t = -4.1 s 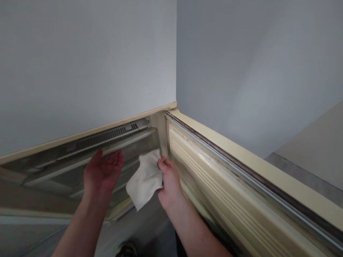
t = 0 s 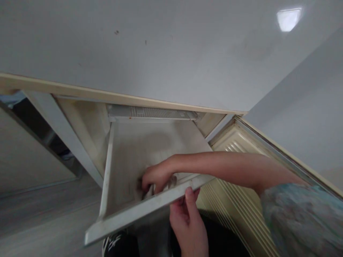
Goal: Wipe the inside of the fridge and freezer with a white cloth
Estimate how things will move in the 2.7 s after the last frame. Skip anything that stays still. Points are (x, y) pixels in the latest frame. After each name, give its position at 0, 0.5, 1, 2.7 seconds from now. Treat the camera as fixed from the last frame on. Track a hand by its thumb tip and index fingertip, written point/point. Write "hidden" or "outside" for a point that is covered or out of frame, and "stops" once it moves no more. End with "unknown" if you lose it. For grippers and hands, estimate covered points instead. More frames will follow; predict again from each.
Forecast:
white cloth: (155, 188) (164, 161) (167, 135) hidden
white plastic freezer drawer: (153, 170) (156, 163) (154, 166) (154, 162)
right hand: (156, 187)/(151, 185) (160, 160)/(156, 157) (167, 133)/(165, 131) (203, 175)/(203, 177)

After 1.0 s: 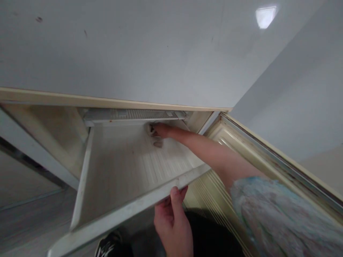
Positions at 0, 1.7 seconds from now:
right hand: (155, 134)/(154, 132) (193, 174)/(193, 176)

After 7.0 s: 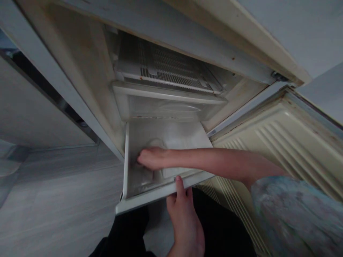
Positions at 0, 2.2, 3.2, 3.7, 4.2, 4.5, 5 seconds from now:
white cloth: (154, 158) (179, 165) (192, 148) (190, 141) (195, 170) (161, 175) (137, 128)
left hand: (177, 177)/(176, 174) (179, 175)/(178, 170) (180, 175)/(179, 172) (180, 175)/(180, 173) (179, 175)/(182, 174) (181, 175)/(178, 171) (184, 177)/(186, 178)
right hand: (145, 162)/(145, 164) (181, 167)/(177, 169) (188, 151)/(186, 154) (196, 149)/(195, 151) (185, 180)/(188, 183) (139, 191)/(139, 193) (135, 123)/(130, 127)

